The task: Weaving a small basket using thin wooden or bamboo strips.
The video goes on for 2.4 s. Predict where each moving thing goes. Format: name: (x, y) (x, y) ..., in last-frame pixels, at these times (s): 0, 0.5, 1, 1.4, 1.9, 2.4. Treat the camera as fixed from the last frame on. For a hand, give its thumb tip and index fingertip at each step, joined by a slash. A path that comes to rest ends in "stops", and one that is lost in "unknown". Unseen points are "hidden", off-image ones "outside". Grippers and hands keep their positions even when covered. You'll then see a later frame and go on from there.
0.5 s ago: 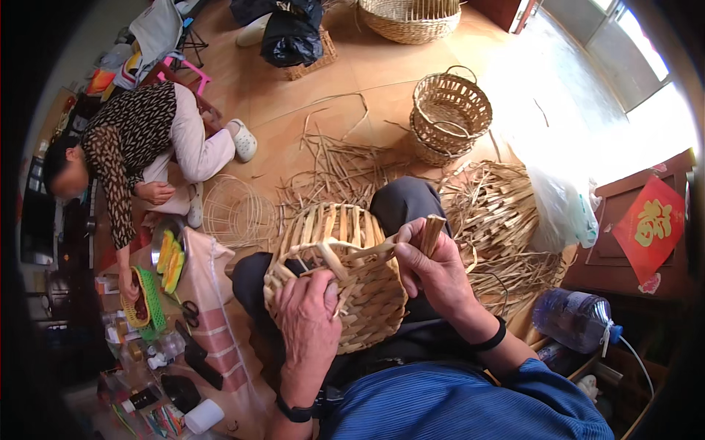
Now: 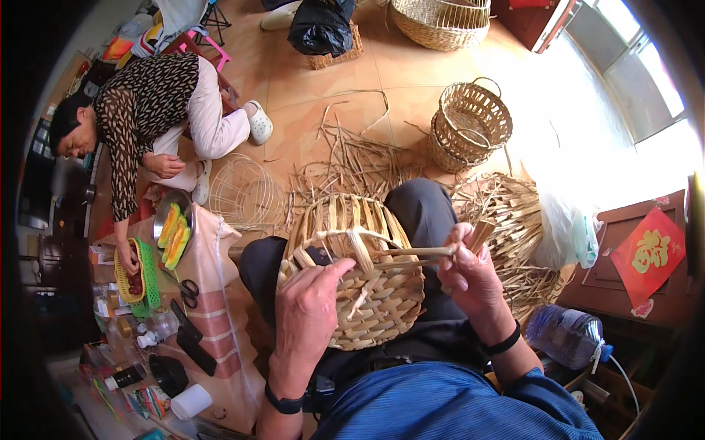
long thin weaving strip: (416, 252) (462, 247) (470, 280) (422, 339) (427, 334) (431, 334)
flat tan weaving strip: (479, 236) (520, 257) (489, 271) (453, 257) (415, 241) (473, 234)
left hand: (335, 280)/(346, 266) (367, 277)/(378, 254) (373, 277)/(384, 258) (366, 278)/(370, 271) (375, 274)/(383, 254) (376, 276)/(376, 257)
right hand: (459, 249)/(453, 237) (577, 199)/(559, 201) (437, 288)/(444, 273) (477, 242)/(445, 258) (409, 243)/(405, 233) (410, 256)/(398, 249)

